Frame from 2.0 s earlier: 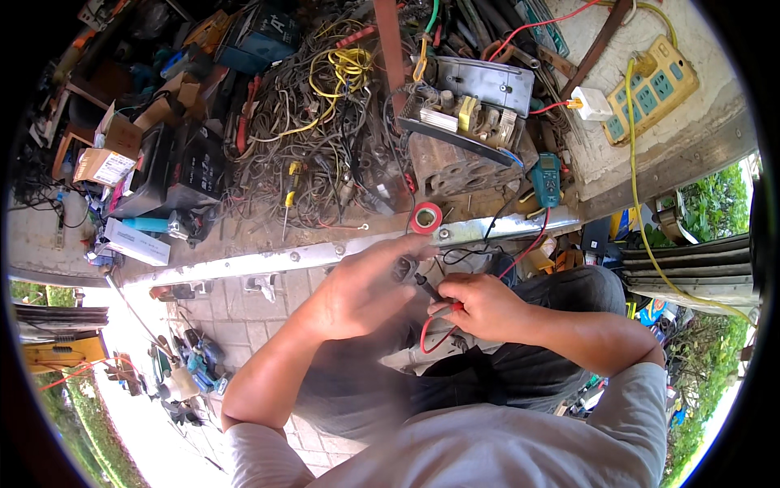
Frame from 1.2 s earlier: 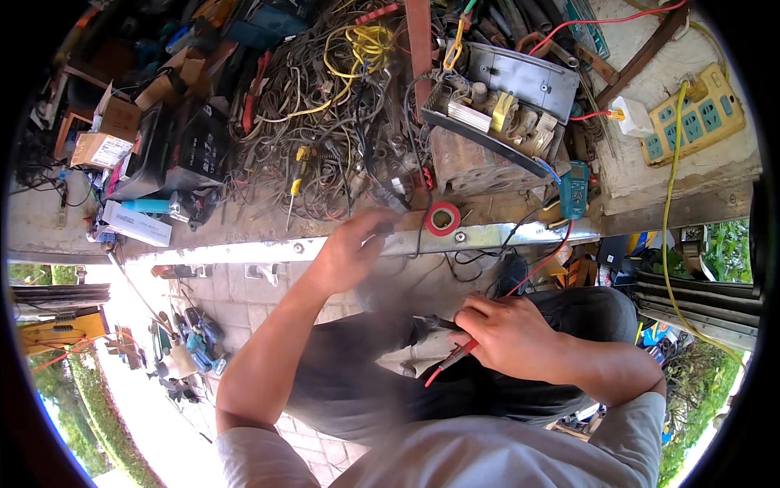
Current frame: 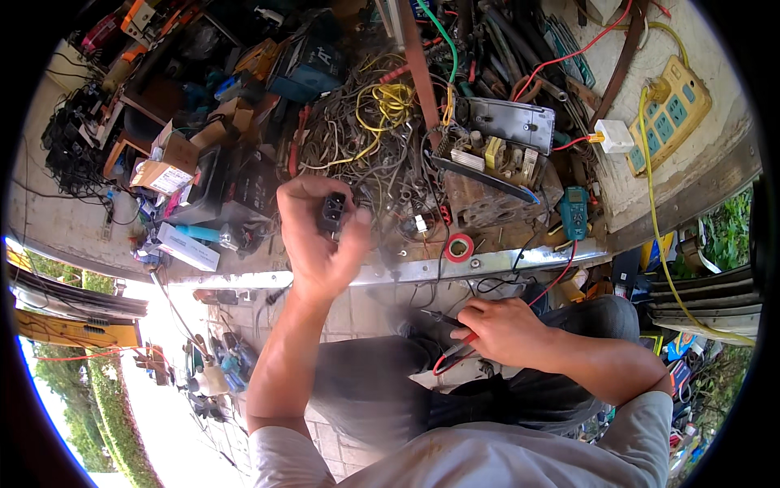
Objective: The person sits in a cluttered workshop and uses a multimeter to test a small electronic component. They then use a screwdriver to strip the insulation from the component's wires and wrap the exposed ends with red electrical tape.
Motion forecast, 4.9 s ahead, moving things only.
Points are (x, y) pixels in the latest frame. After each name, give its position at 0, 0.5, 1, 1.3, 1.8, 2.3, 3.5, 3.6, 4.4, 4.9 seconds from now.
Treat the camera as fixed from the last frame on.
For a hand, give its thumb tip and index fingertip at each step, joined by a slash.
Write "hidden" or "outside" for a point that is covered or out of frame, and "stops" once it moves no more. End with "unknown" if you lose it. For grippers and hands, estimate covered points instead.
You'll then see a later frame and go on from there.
black multimeter probe: (444, 318) (462, 324) (453, 333) (451, 331) (451, 328) (417, 292) (404, 361) (403, 362) (395, 365) (393, 363)
red multimeter probe: (466, 340) (508, 357) (500, 351) (499, 342) (505, 331) (611, 241) (482, 272) (481, 273) (481, 279) (480, 280)
black cable connector: (333, 211) (419, 304) (425, 309) hidden hidden hidden hidden hidden hidden hidden
left hand: (358, 210)/(327, 185) (431, 316)/(427, 284) (441, 341)/(430, 290) (431, 338)/(441, 311) (433, 327)/(439, 311) (363, 286)/(369, 278) (308, 339)/(334, 315) unknown
right hand: (465, 336)/(472, 325) (471, 354)/(469, 330) (471, 362)/(456, 339) (473, 358)/(461, 343) (474, 339)/(471, 338) (588, 234)/(581, 203) (470, 255)/(463, 247) (467, 256)/(461, 249) (465, 262)/(462, 257) (464, 263)/(463, 260)

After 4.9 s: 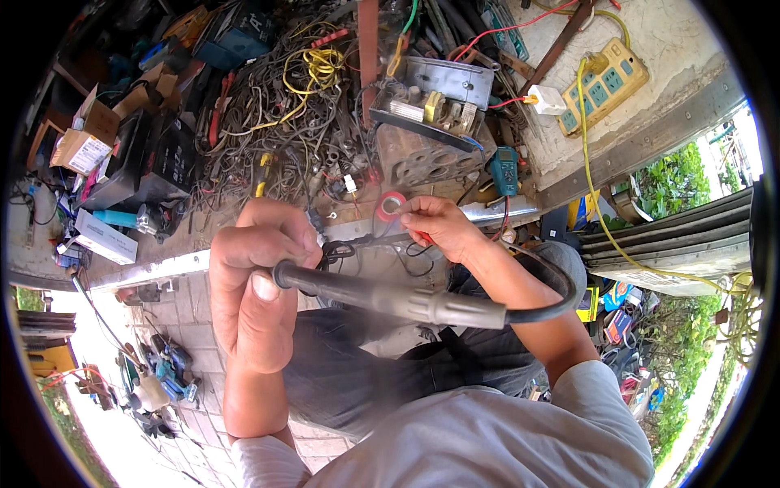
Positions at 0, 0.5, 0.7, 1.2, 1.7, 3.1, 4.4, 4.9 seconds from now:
black multimeter probe: (384, 296) (384, 298) (381, 300) (381, 344) hidden (387, 318) (457, 292) (448, 259)
red multimeter probe: (420, 234) (421, 233) (419, 234) (418, 233) (417, 234) (417, 237) hidden (472, 266)
left hand: (262, 287)/(284, 254) (275, 287)/(283, 256) (272, 288)/(279, 257) (267, 308)/(280, 278) unknown
right hand: (403, 217)/(401, 215) (404, 218)/(400, 216) (404, 217)/(400, 217) (405, 214)/(397, 215) (406, 216)/(397, 219) (405, 216)/(399, 222) (438, 298)/(448, 272) (432, 270)/(437, 249)

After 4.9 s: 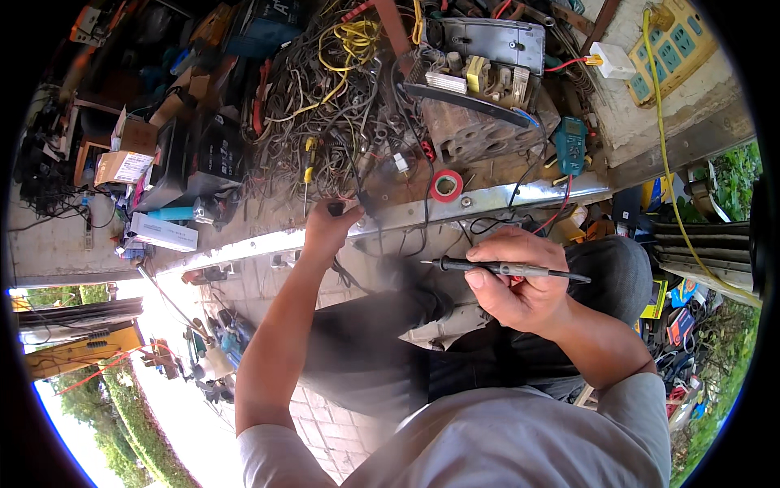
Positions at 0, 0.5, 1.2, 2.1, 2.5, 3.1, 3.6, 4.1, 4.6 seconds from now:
black multimeter probe: (487, 267) (494, 256) (495, 280) (483, 257) (481, 267) (476, 262) (500, 303) (496, 296) (496, 292)
red multimeter probe: (516, 278) (518, 268) (523, 295) (512, 276) (516, 285) (523, 301) (528, 315) (518, 310) (519, 305)
black cable connector: (335, 209) (372, 210) (431, 256) (429, 266) (423, 263) (430, 280) (436, 295) hidden hidden
left hand: (362, 211)/(347, 211) (399, 220)/(377, 203) (430, 275)/(420, 238) (446, 297)/(435, 247) (432, 286)/(422, 239) (460, 315)/(441, 257) (449, 316)/(431, 282) (444, 313)/(448, 285) (436, 311)/(451, 285)
right hand: (470, 278)/(476, 256) (478, 266)/(484, 247) (480, 288)/(489, 267) (479, 272)/(467, 248) (475, 281)/(465, 252) (480, 279)/(459, 253) (480, 316)/(478, 293) (472, 301)/(475, 288) (471, 297)/(474, 285)

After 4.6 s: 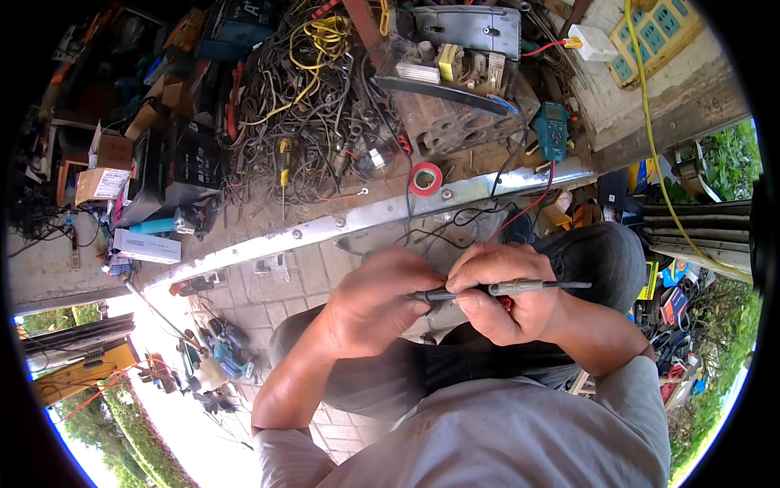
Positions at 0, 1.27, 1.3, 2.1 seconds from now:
black multimeter probe: (481, 290) (482, 290) (482, 290) (465, 283)
left hand: (420, 310)/(434, 284) (423, 313)/(431, 286) (424, 315)/(432, 287) (425, 323)/(421, 296)
right hand: (455, 296)/(457, 284) (457, 302)/(457, 288) (460, 304)/(458, 287) (447, 313)/(452, 279)

